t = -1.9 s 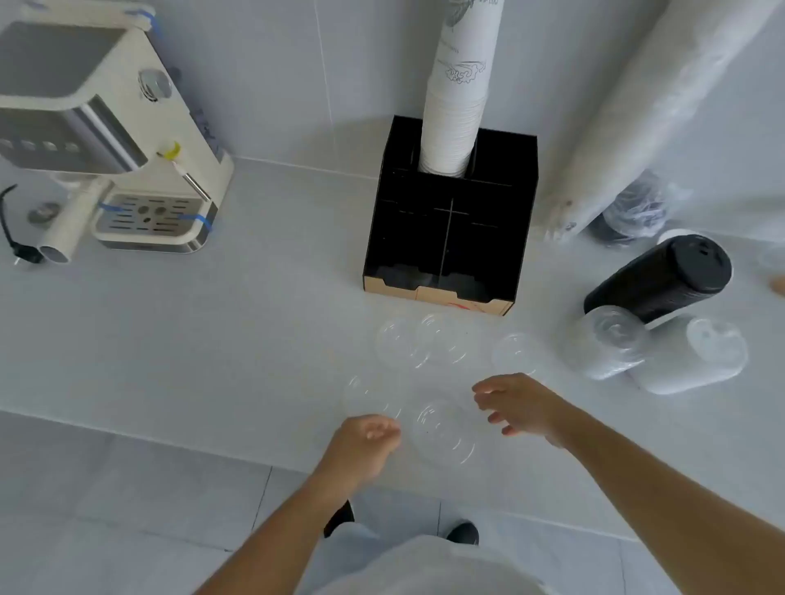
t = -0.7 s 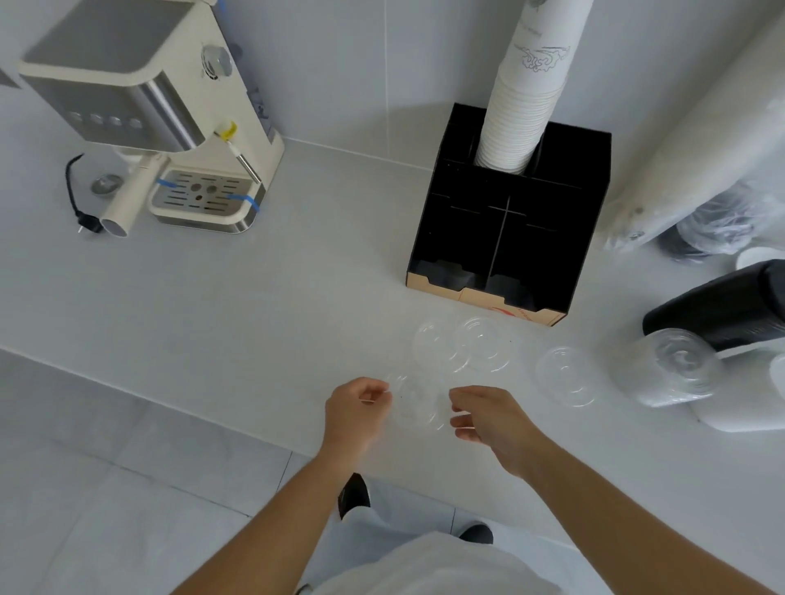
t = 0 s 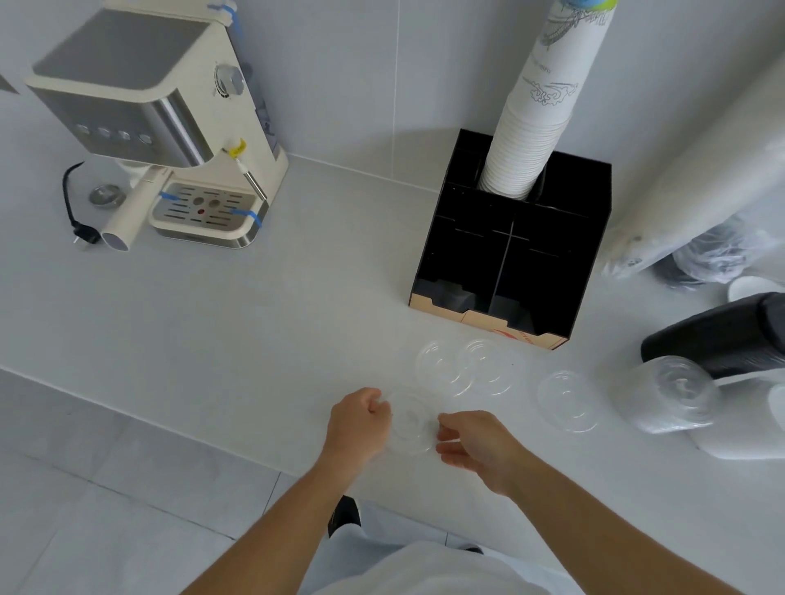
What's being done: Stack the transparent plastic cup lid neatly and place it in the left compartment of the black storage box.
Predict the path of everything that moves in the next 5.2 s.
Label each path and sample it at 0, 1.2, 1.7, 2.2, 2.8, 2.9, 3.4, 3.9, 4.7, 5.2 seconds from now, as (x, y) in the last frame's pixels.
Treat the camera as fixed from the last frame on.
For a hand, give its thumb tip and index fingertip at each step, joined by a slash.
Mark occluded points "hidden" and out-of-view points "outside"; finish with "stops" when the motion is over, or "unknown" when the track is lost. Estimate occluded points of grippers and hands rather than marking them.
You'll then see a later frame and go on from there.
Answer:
transparent plastic cup lid: (412, 422) (448, 365) (454, 368) (487, 361) (489, 363) (486, 363) (515, 389) (575, 401) (576, 402) (563, 388)
left hand: (381, 403)/(393, 398) (421, 352)/(423, 343) (421, 369)/(434, 354) (457, 359)/(464, 347) (460, 361)/(467, 362) (459, 360)/(474, 357) (488, 388)/(489, 369) (544, 388)/(552, 382) (543, 384)/(552, 378) (534, 372)/(540, 363)
right hand: (440, 421)/(433, 431) (483, 365)/(477, 366) (486, 368)/(477, 366) (509, 373)/(513, 361) (509, 371)/(510, 360) (506, 372)/(508, 361) (536, 396)/(540, 379) (595, 421)/(602, 403) (596, 425)/(596, 410) (589, 405)/(590, 393)

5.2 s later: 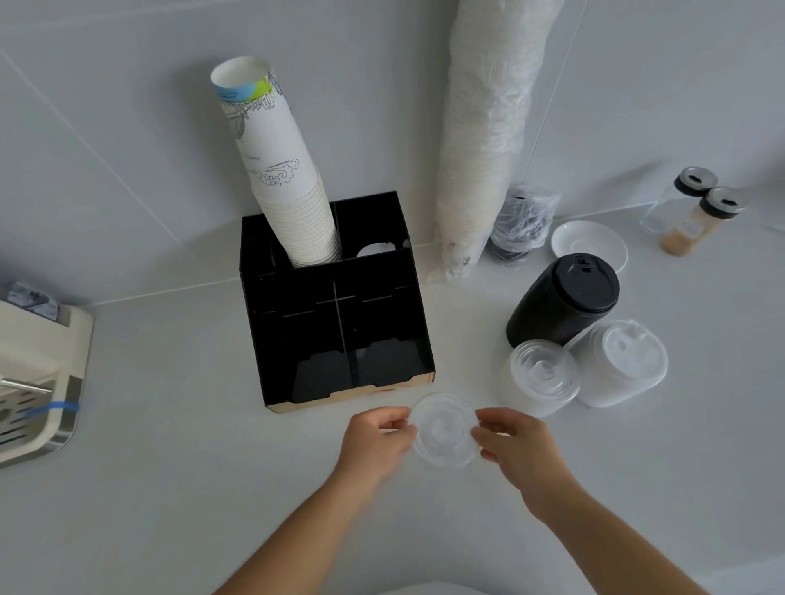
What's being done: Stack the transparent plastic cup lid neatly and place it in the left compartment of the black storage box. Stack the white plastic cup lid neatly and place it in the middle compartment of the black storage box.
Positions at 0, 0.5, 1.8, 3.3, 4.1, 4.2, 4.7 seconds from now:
transparent plastic cup lid: (444, 431) (371, 403) (309, 357) (306, 363) stops
left hand: (411, 429)/(416, 414) (330, 423)/(328, 420) (264, 354)/(289, 358) (214, 391)/(266, 378) (461, 341)/(468, 347) (477, 345)/(478, 350) (536, 366)/(533, 363)
right hand: (474, 434)/(472, 419) (400, 398)/(397, 385) (289, 324)/(307, 338) (448, 311)/(426, 329) (645, 377)/(621, 383) (632, 385)/(614, 387) (571, 388)/(565, 374)

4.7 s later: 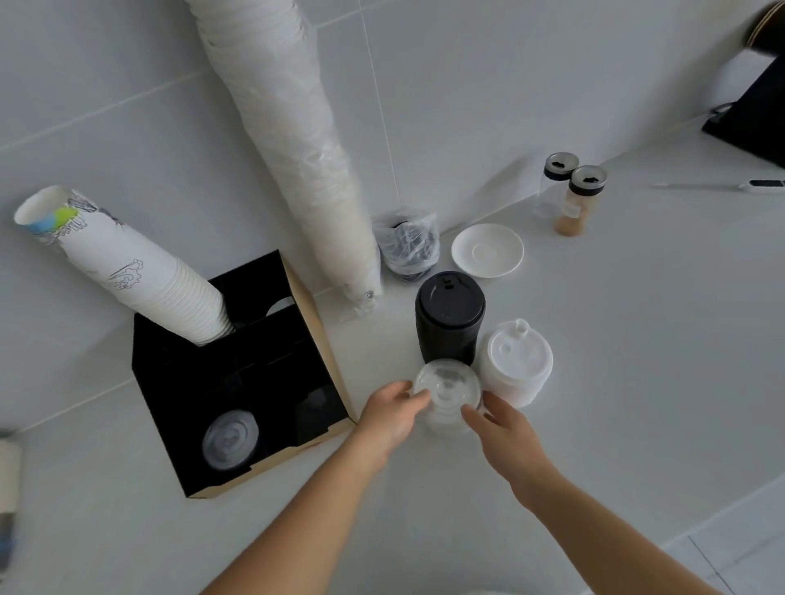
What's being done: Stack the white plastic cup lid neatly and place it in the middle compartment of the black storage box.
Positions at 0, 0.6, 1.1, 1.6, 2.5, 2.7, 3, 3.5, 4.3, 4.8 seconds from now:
stack of transparent plastic lids: (446, 394) (446, 401) (413, 413) (335, 451) (214, 442) (210, 430) (217, 429) (213, 431) stops
left hand: (430, 392)/(430, 388) (431, 395)/(435, 391) (390, 428)/(388, 412) (291, 491)/(294, 471) (168, 492)/(170, 487) (172, 472)/(183, 475) (181, 458)/(195, 460) (181, 456)/(191, 461) (123, 513)/(155, 487) (306, 471)/(325, 453)
right hand: (465, 406)/(465, 390) (459, 407)/(462, 396) (428, 420)/(432, 408) (339, 458)/(347, 447) (198, 429)/(194, 423) (194, 413)/(192, 412) (194, 415)/(199, 416) (197, 414)/(201, 417) (270, 378)/(260, 386) (480, 332)/(458, 340)

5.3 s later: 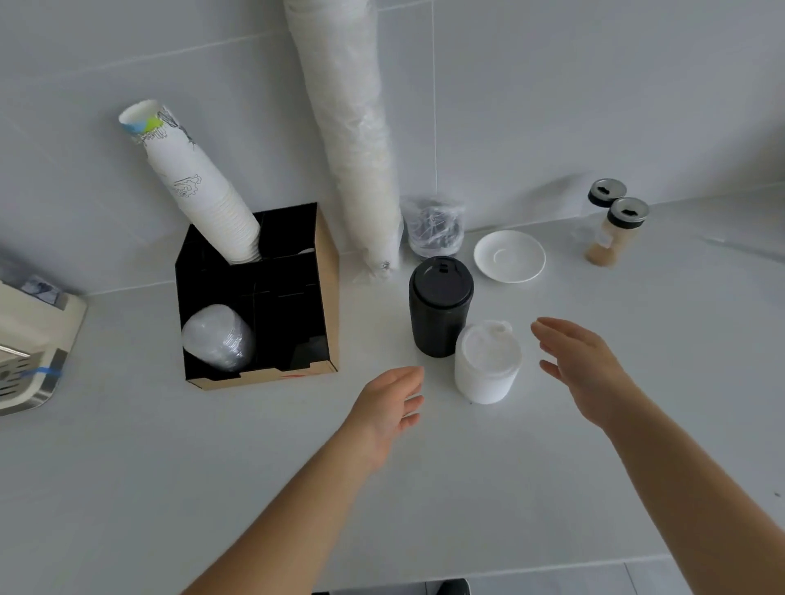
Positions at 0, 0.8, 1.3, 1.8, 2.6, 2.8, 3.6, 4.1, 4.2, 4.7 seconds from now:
stack of white plastic lids: (487, 361) (489, 357) (480, 377) (387, 371) (243, 273) (245, 247) (279, 207) (289, 213) (290, 214) (293, 224)
left hand: (422, 371)/(423, 373) (478, 360)/(481, 357) (468, 376)/(466, 371) (373, 385)/(371, 372) (210, 282)/(230, 281) (214, 249)/(234, 257) (245, 190)/(268, 202) (261, 198)/(274, 209) (261, 200)/(275, 210) (270, 224)/(276, 228)
right hand: (532, 325)/(533, 321) (500, 351)/(498, 356) (497, 371)/(488, 369) (400, 365)/(400, 351) (226, 262)/(247, 255) (228, 226)/(237, 229) (278, 192)/(282, 194) (285, 200)/(291, 202) (283, 200)/(291, 206) (282, 209)/(295, 210)

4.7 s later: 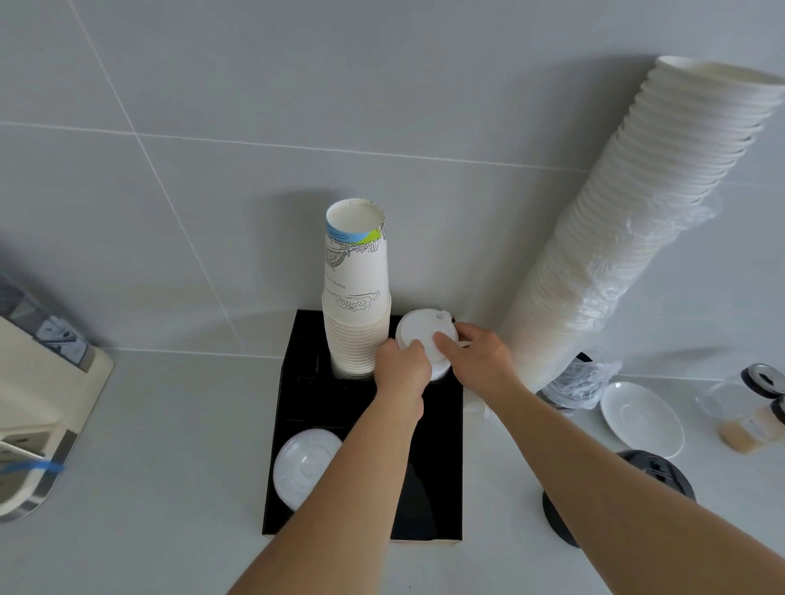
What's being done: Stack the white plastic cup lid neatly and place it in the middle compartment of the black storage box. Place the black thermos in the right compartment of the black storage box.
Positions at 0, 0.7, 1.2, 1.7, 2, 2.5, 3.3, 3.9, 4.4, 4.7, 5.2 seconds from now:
black thermos: (616, 497) (616, 497) (616, 497) (616, 497) (616, 497) (616, 497) (610, 493) (615, 491) (614, 491) (615, 505) (570, 515)
left hand: (415, 344)/(409, 342) (419, 362)/(418, 373) (369, 392)/(379, 386) (365, 459)/(393, 449) (441, 495)/(461, 485) (606, 525)/(597, 514) (620, 480)/(602, 469) (558, 492)/(561, 507) (569, 486)/(566, 508) (565, 504)/(563, 523) (499, 545)/(502, 544)
right hand: (438, 333)/(440, 329) (434, 356)/(442, 338) (471, 357)/(464, 359) (597, 427)/(557, 419) (733, 471)/(690, 461) outside/(747, 488) (638, 470)/(624, 453) (652, 468)/(634, 452) (673, 474)/(649, 460) (674, 491)/(652, 474) (638, 503)/(607, 483)

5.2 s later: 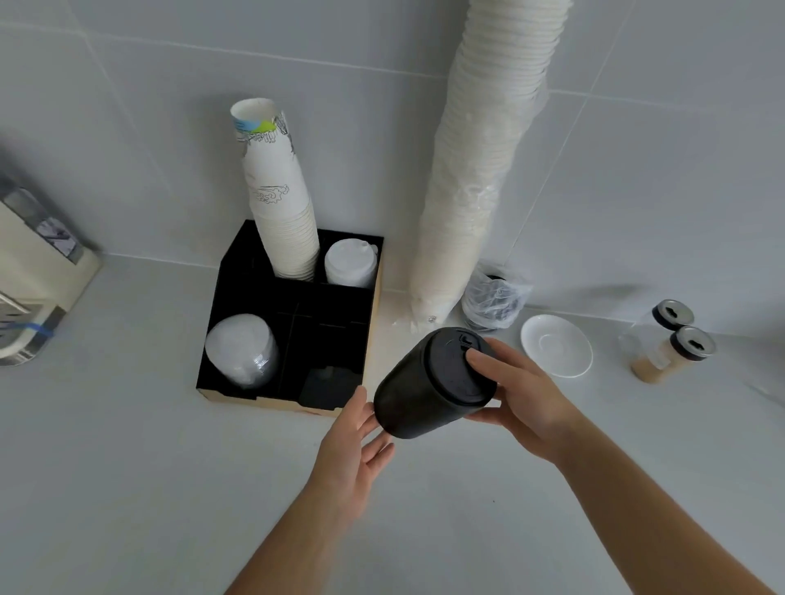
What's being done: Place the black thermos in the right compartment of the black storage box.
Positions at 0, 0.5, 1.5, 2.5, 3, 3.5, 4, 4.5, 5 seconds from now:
stack of transparent plastic lids: (242, 350) (242, 350) (242, 350) (242, 350) (242, 350) (240, 346) (259, 344) (254, 343) (212, 333)
black thermos: (434, 382) (355, 349) (333, 352) (332, 339) stops
left hand: (366, 392)/(381, 405) (294, 358)/(315, 367) (308, 346)/(322, 352) (318, 312)/(323, 329) (275, 357)/(269, 375) (219, 366)/(226, 380) (242, 342)/(254, 354) (245, 340)/(257, 349) (214, 340)/(213, 350)
right hand: (465, 356)/(450, 345) (367, 319)/(360, 310) (331, 325)/(329, 317) (347, 328)/(348, 316) (326, 315)/(340, 288) (225, 358)/(238, 330) (241, 367)/(263, 338) (246, 368)/(269, 335) (220, 358)/(231, 334)

